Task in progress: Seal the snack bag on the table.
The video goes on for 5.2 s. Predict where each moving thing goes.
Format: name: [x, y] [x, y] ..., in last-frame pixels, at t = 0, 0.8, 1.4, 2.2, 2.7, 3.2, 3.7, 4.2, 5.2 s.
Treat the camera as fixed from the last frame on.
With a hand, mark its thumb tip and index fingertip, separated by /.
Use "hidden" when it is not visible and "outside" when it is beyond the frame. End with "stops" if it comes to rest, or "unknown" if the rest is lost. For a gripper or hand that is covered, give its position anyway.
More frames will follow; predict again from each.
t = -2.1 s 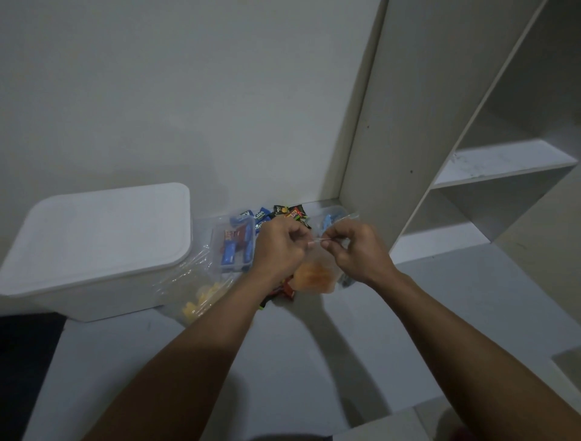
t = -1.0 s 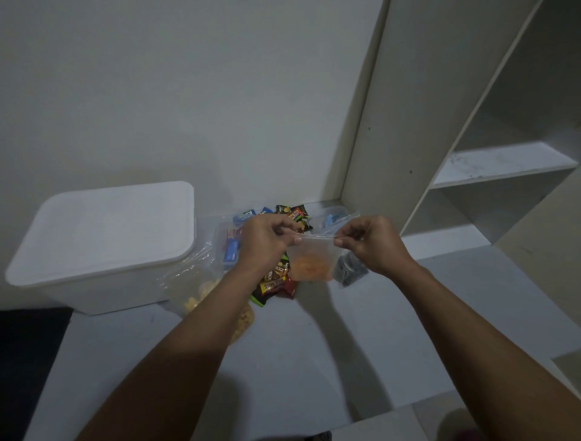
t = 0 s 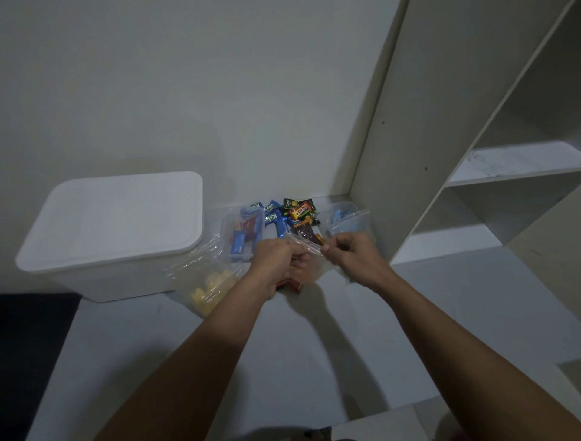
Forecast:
zip bag of orange snacks: [309, 263] [254, 307] [240, 303] [289, 275] stops
zip bag of dark snacks: [356, 229] [356, 229] [356, 229] [367, 241] [373, 261] [378, 252] [380, 234] [380, 230] [384, 229]
left hand: [304, 249]/[305, 252] [245, 309]/[247, 309] [235, 278]/[221, 275] [350, 252]/[348, 258] [344, 252]/[353, 262] [346, 247]/[344, 263] [342, 227]/[343, 223] [351, 229]/[350, 221] [358, 222]/[359, 219]
right hand: [323, 246]/[328, 257] [270, 270]/[271, 280] [257, 256]/[260, 258] [366, 227]/[358, 224] [360, 267]/[368, 264] [365, 240]/[363, 243] [367, 222]/[365, 225] [369, 228]/[370, 227] [367, 220]/[366, 221]

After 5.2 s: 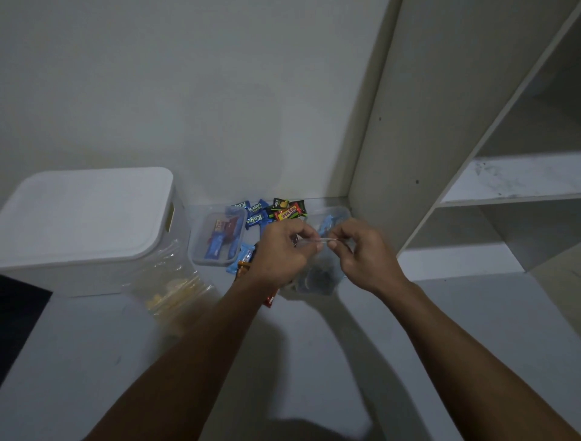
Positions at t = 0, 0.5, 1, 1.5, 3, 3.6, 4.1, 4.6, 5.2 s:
zip bag of dark snacks: [320, 271] [316, 260] [308, 266] [267, 289] [264, 315] [230, 326] [227, 329] stops
clear tub of blue and red bars: [219, 236] [219, 236] [219, 236] [219, 236] [219, 236] [219, 236] [219, 236] [219, 236] [220, 224]
left hand: [321, 243]/[321, 241] [312, 242]/[316, 239] [293, 238]/[289, 236] [241, 279]/[242, 276] [247, 301]/[248, 303] [199, 331]/[194, 331] [203, 301]/[191, 291] [234, 241]/[224, 235] [236, 234]/[224, 221]
right hand: [332, 242]/[331, 243] [337, 242]/[337, 243] [337, 240]/[337, 237] [284, 253]/[288, 254] [266, 288]/[251, 266] [227, 293]/[233, 300] [233, 296]/[227, 282] [265, 242]/[264, 235] [284, 242]/[284, 238]

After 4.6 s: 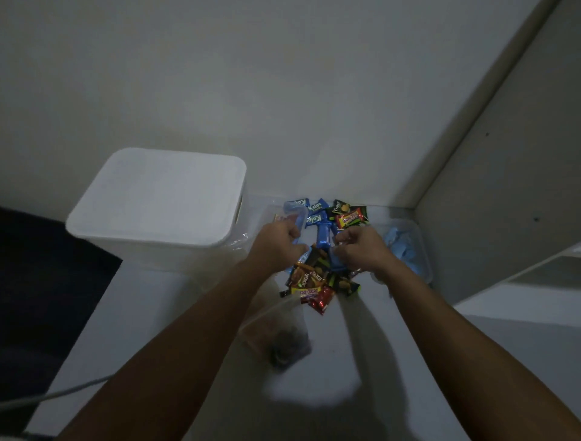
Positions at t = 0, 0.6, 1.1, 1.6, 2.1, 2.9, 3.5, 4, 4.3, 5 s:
clear tub of light blue packets: [402, 249] [402, 249] [402, 249] [402, 249] [399, 248] [301, 220] [294, 224] [293, 226] [295, 227] [287, 235]
clear tub of blue and red bars: [286, 220] [286, 219] [285, 225] [294, 231] [293, 234] hidden hidden hidden hidden hidden
left hand: [306, 246]/[295, 237] [301, 234]/[288, 219] [289, 226]/[270, 230] [305, 234]/[283, 229] [381, 263]/[379, 257] [294, 215]/[275, 223] [286, 226]/[272, 229] [279, 229]/[268, 230] [285, 236]/[273, 234] [229, 189]/[230, 183]
right hand: [335, 251]/[336, 244] [350, 252]/[349, 247] [300, 241]/[302, 241] [335, 241]/[336, 231] [408, 255]/[415, 252] [319, 228]/[320, 223] [309, 237]/[317, 225] [307, 231]/[313, 226] [310, 235]/[317, 226] [275, 212]/[282, 202]

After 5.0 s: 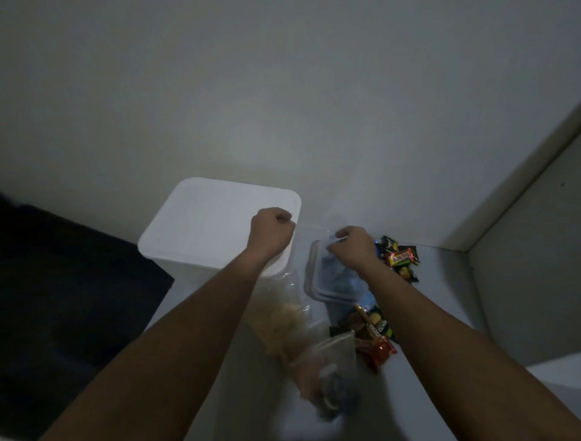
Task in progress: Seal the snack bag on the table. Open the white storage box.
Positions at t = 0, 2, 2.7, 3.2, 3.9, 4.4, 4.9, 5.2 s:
white storage box lid: [221, 225] [236, 211] [236, 199] [225, 202] [147, 300] [190, 374] [199, 380] [201, 378]
left hand: [289, 223]/[289, 216] [192, 232]/[196, 236] [178, 211]/[170, 232] [135, 213]/[138, 221] [55, 312]/[49, 322] [112, 398]/[94, 383] [132, 392]/[124, 375] [196, 346]/[191, 321]
right hand: [330, 247]/[336, 237] [274, 232]/[291, 234] [283, 211]/[284, 208] [267, 215]/[269, 211] [163, 347]/[196, 312] [211, 440]/[245, 397] [231, 417]/[252, 390] [254, 337]/[263, 317]

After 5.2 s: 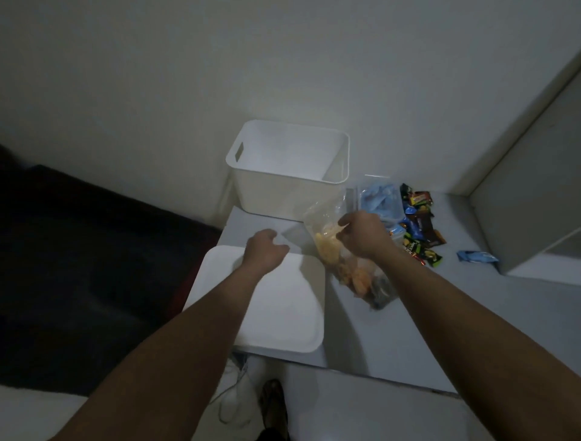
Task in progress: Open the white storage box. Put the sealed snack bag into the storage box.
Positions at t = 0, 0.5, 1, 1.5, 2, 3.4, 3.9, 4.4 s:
zip bag of dark snacks: [382, 286] [382, 286] [382, 286] [382, 286] [382, 286] [382, 286] [382, 286] [383, 272]
zip bag of yellow chips: [327, 236] [328, 236] [328, 231] [331, 191] [311, 147] [316, 181] [316, 174] [316, 174]
zip bag of brown snacks: [345, 268] [345, 268] [350, 230] [369, 180] [345, 121] [335, 161] [339, 168] [339, 168]
left hand: [287, 246]/[273, 234] [319, 216]/[312, 205] [326, 210]/[323, 210] [331, 142]/[328, 144] [312, 93]/[311, 95] [327, 137]/[323, 157] [352, 196]/[348, 204] [340, 249]/[335, 236]
right hand: [338, 234]/[340, 222] [352, 221]/[343, 213] [361, 215]/[354, 217] [391, 140]/[379, 137] [361, 91]/[355, 89] [351, 145]/[348, 148] [373, 219]/[359, 213] [384, 239]/[379, 239]

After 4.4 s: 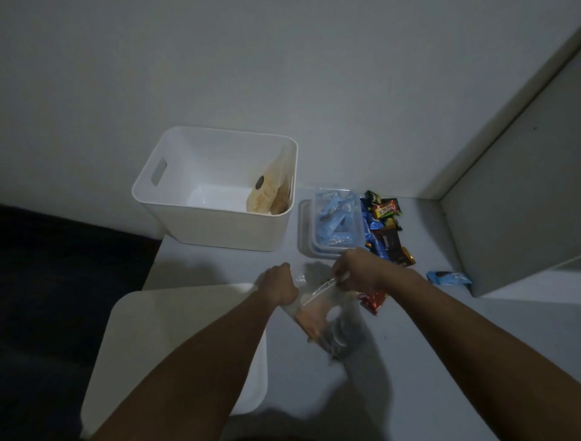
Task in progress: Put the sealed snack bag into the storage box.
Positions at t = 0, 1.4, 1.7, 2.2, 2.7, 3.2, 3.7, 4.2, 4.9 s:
zip bag of orange snacks: [310, 316] [227, 174] [246, 196] [249, 202] [258, 204] [261, 206] [267, 200] stops
zip bag of dark snacks: [340, 323] [255, 170] [269, 196] [269, 197] [274, 199] stops
left hand: [291, 290]/[287, 270] [230, 144]/[231, 153] [242, 184]/[243, 191] [248, 193]/[251, 200] [264, 186]/[258, 200] [273, 189]/[263, 204] [291, 140]/[288, 134] [333, 208]/[333, 209] [229, 277]/[224, 273]
right hand: [339, 283]/[334, 282] [281, 125]/[277, 129] [271, 170]/[267, 151] [276, 181]/[279, 182] [274, 184]/[283, 175] [280, 184]/[285, 175] [347, 187]/[351, 188] [355, 217]/[354, 220] [290, 277]/[294, 277]

